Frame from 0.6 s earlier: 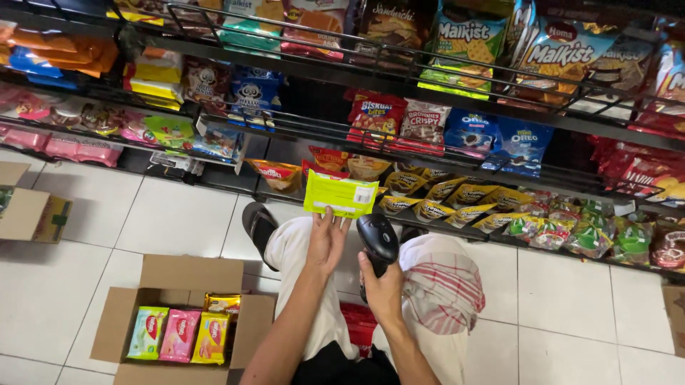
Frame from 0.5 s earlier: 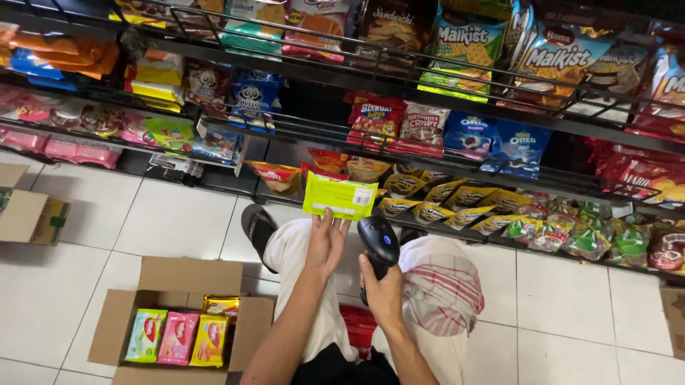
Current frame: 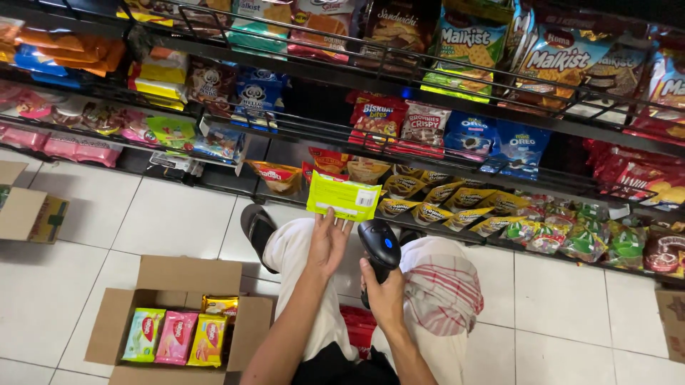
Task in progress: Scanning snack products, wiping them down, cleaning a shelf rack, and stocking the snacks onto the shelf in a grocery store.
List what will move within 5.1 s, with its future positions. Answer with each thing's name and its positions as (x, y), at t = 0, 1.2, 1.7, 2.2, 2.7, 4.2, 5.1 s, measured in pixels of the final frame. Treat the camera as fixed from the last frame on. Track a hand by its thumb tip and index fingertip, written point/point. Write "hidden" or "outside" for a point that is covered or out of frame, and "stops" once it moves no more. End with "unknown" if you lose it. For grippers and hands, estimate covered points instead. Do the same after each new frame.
green Nabati wafer pack: (344, 198) (347, 198) (347, 208) (341, 213) (336, 215) (665, 60) hidden
black handheld barcode scanner: (379, 251) (383, 245) (342, 108) (340, 95) (373, 89) stops
left hand: (331, 210)/(328, 194) (331, 208)/(330, 194) (330, 206)/(339, 190) (329, 208)/(344, 201) (328, 207)/(350, 199) (567, 85)/(577, 20) unknown
right hand: (362, 261)/(365, 255) (368, 257)/(372, 256) (343, 136)/(353, 91) (332, 116)/(345, 88) (339, 121)/(345, 92) outside unknown

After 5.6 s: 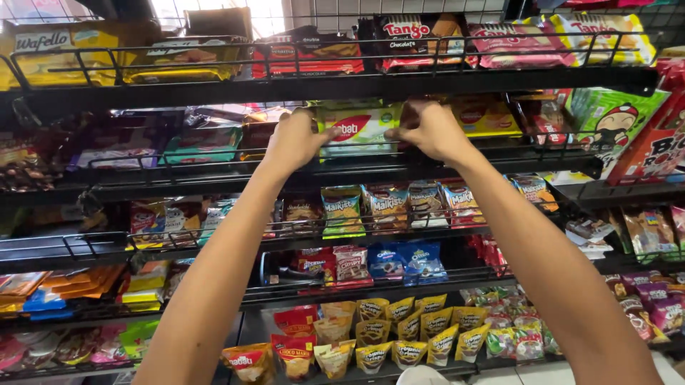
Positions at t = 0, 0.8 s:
left hand: (339, 133)/(317, 127) (330, 139)/(307, 137)
right hand: (387, 134)/(401, 124) (387, 147)/(403, 144)

